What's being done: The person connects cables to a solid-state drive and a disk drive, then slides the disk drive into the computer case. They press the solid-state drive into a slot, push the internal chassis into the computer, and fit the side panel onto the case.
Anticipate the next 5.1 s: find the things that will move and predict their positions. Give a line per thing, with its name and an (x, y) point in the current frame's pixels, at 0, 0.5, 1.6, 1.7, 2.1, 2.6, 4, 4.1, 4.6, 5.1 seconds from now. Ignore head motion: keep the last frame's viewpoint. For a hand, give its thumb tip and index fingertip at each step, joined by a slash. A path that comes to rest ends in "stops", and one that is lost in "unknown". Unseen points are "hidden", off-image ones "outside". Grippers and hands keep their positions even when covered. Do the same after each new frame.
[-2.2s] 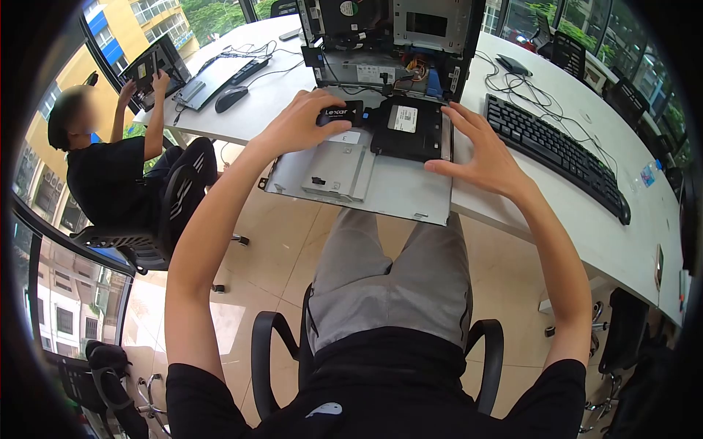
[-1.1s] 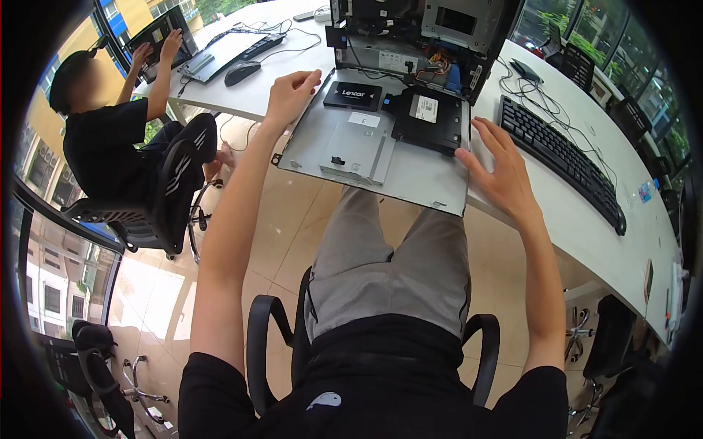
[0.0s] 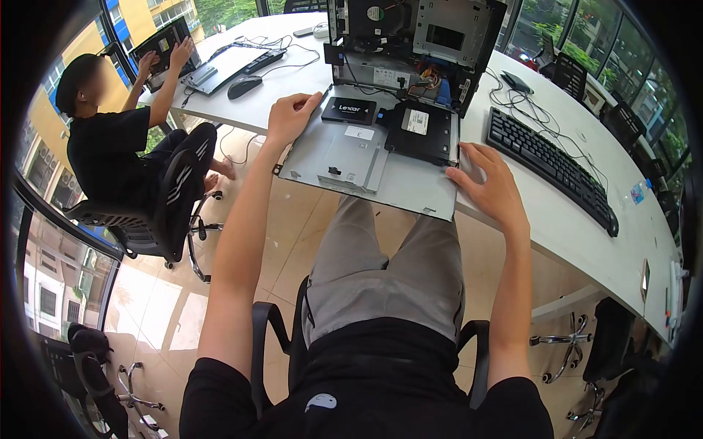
black Lexar solid-state drive: (349, 110) (349, 110) (349, 110) (349, 110) (349, 110) (349, 110) (370, 84) (372, 84) (364, 91) (358, 94)
left hand: (320, 96)/(313, 102) (320, 96)/(313, 102) (320, 97)/(314, 103) (320, 97)/(313, 103) (320, 97)/(314, 103) (321, 98)/(316, 100) (371, 99)/(371, 74) (373, 100)/(372, 74) (369, 105)/(370, 78) (370, 108)/(370, 76)
right hand: (451, 171)/(465, 145) (451, 171)/(466, 146) (452, 171)/(466, 146) (451, 171)/(466, 146) (452, 171)/(466, 147) (452, 171)/(466, 145) (400, 83)/(396, 75) (399, 81)/(394, 74) (394, 88)/(390, 79) (401, 91)/(392, 84)

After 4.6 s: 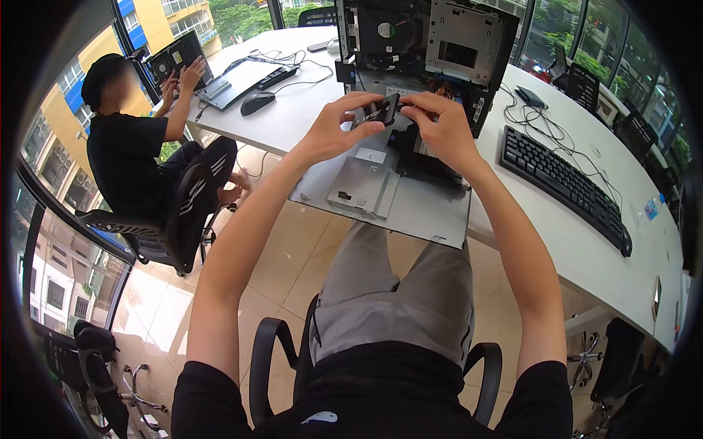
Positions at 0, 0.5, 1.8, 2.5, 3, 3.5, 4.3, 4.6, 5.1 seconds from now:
black Lexar solid-state drive: (376, 112) (370, 115) (379, 106) (354, 89) (364, 94) (386, 106) stops
black SATA data cable: (401, 109) (399, 112) (412, 105) (395, 94) (395, 94) hidden hidden hidden hidden
left hand: (380, 128)/(381, 99) (381, 131)/(380, 97) (395, 117)/(388, 92) (370, 99)/(362, 78) (382, 106)/(372, 78) (398, 119)/(396, 90) (399, 124)/(400, 93) stops
right hand: (405, 110)/(402, 101) (412, 113)/(403, 105) (418, 104)/(409, 95) (429, 112)/(423, 96) (426, 109)/(428, 98) (424, 115)/(423, 103) stops

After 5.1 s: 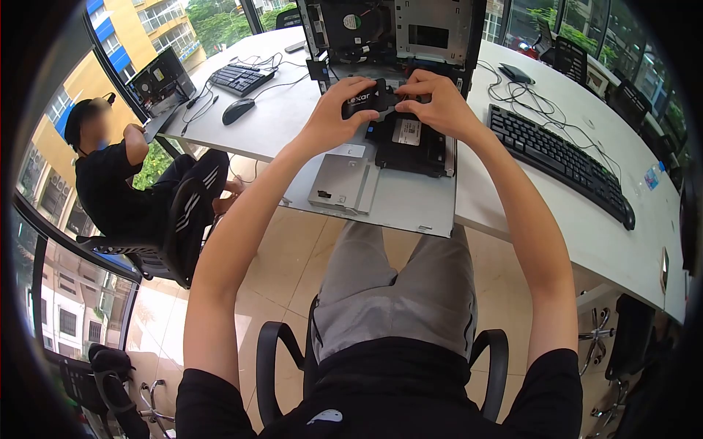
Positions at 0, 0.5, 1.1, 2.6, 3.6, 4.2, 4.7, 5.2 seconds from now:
multicolored power cable: (401, 97) (400, 97) (401, 97) (402, 99) (402, 99) (402, 97) (404, 89) (404, 76)
right hand: (400, 107)/(398, 95) (399, 106)/(397, 93) (401, 107)/(399, 93) (401, 111)/(399, 97) (400, 110)/(399, 97) (402, 104)/(401, 91) (409, 88)/(409, 80) (402, 73)/(403, 64)

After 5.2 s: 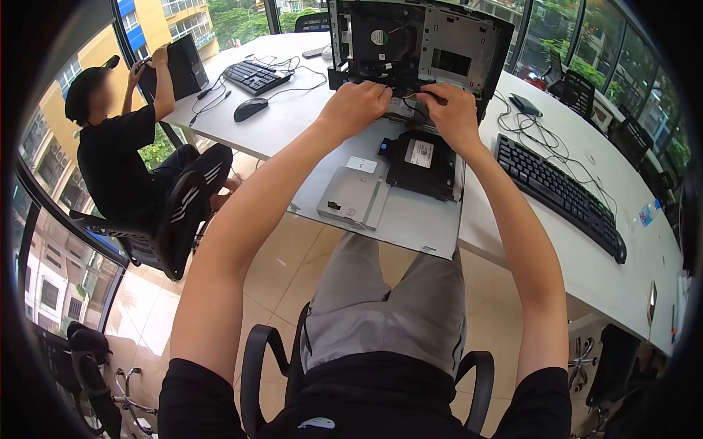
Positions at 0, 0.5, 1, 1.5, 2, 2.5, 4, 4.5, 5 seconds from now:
black disk drive with white label: (421, 164) (421, 164) (421, 162) (423, 163) (467, 61) (445, 52) (456, 52) stops
multicolored power cable: (420, 97) (430, 103) stops
left hand: (372, 104)/(385, 90) (364, 104)/(373, 91) (382, 106)/(376, 91) (402, 39)/(390, 15) (440, 19)/outside (414, 66)/outside (423, 58)/outside (429, 56)/outside (429, 56)/outside
right hand: (421, 95)/(424, 87) (433, 120)/(438, 105) (432, 208)/(446, 142) (436, 200)/(447, 132) (484, 110)/(489, 33) (460, 90)/(458, 32) (484, 69)/(505, 48) (492, 69)/(499, 50) (487, 85)/(496, 62)

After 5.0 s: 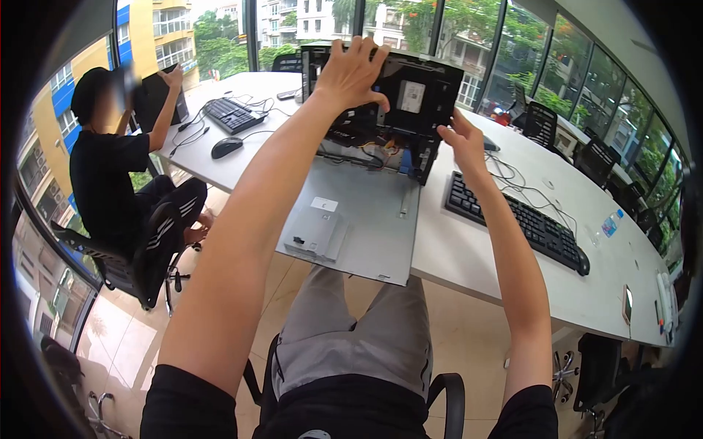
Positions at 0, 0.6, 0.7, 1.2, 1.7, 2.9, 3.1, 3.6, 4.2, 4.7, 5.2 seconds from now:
left hand: (386, 104)/(380, 46) (390, 98)/(380, 47) (386, 101)/(375, 52) (356, 331)/(350, 324) (286, 276)/(291, 284) (287, 279)/(290, 286) (286, 278)/(290, 286) (285, 278)/(289, 286) (285, 278)/(289, 285) (284, 278)/(289, 286) (286, 281)/(273, 264)
right hand: (438, 128)/(448, 105) (435, 155)/(445, 134) (432, 158)/(442, 136) (426, 170)/(438, 145) (423, 171)/(436, 145) (424, 173)/(437, 144) (423, 172)/(437, 144) (422, 173)/(436, 146) (422, 173)/(435, 146) (422, 173)/(435, 145) (427, 169)/(441, 143)

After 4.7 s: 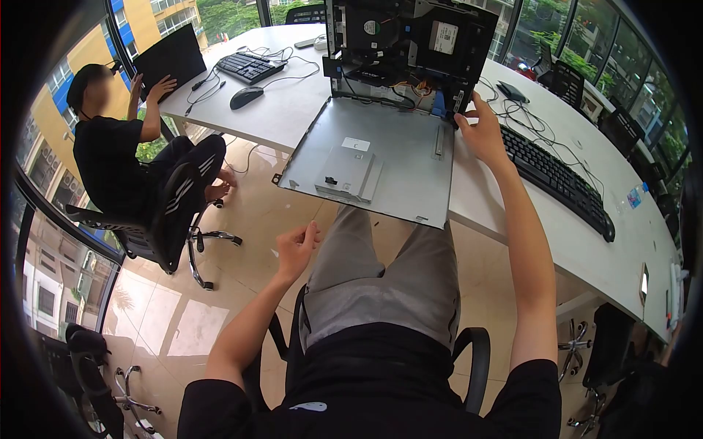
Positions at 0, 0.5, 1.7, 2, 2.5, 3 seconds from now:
metal computer side panel: (373, 159) (373, 159) (379, 142) (386, 97) (398, 55) (397, 51)
left hand: (313, 224)/(318, 233) (317, 226)/(303, 208) (297, 156)/(299, 142) (301, 81)/(292, 57) outside outside
right hand: (456, 116)/(469, 89) (461, 112)/(475, 87) (459, 193)/(464, 187) (485, 113)/(487, 111) (489, 29)/(485, 24) (494, 23)/(486, 13)

